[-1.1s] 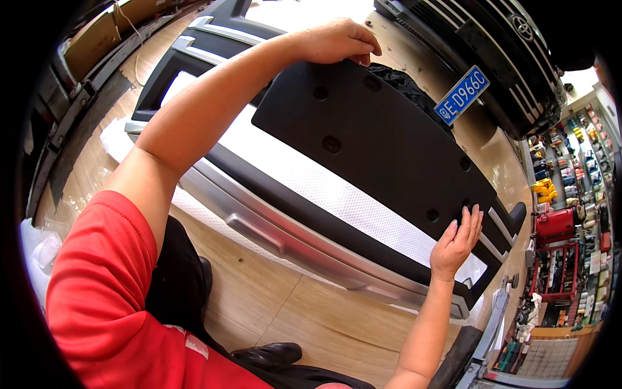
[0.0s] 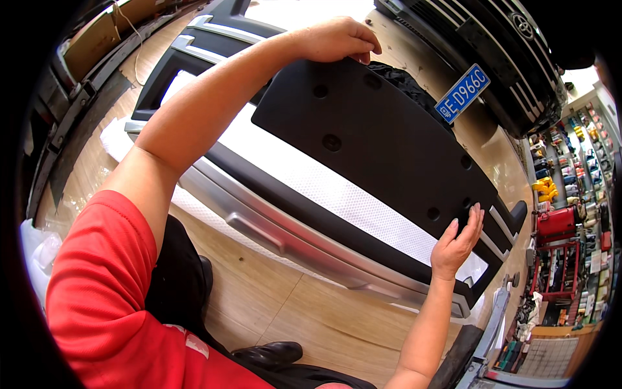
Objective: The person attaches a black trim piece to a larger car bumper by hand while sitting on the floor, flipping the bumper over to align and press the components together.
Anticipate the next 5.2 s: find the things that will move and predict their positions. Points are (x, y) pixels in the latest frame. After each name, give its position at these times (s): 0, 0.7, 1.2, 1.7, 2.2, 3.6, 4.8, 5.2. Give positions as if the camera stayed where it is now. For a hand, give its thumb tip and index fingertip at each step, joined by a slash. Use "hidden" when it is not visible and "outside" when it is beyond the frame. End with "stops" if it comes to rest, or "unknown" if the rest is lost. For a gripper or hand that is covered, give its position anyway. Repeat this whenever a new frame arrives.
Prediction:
black and silver car bumper guard: (328, 186) (316, 179) (316, 177) (316, 187) (303, 181) (292, 196) (272, 212) (272, 212)
left hand: (373, 47)/(377, 52) (374, 74)/(339, 70) (379, 71)/(344, 68) (379, 86)/(348, 83) (350, 97)/(335, 95) (313, 137)/(305, 135) outside/(115, 368) (76, 353)/(77, 334)
right hand: (456, 220)/(473, 206) (350, 260)/(367, 230) (347, 277)/(367, 229) (368, 288)/(378, 241) (376, 259)/(375, 223) (360, 236)/(362, 213) outside/(275, 372) outside

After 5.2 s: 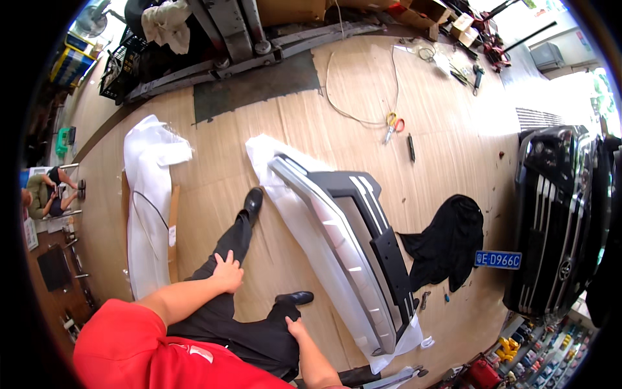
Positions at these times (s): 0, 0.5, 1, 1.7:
left hand: (241, 284)/(238, 270) (212, 229)/(209, 220) (233, 169)/(228, 166) (404, 88)/(401, 91)
right hand: (284, 314)/(298, 317) (245, 192)/(278, 181) (304, 142)/(330, 146) (391, 109)/(381, 127)

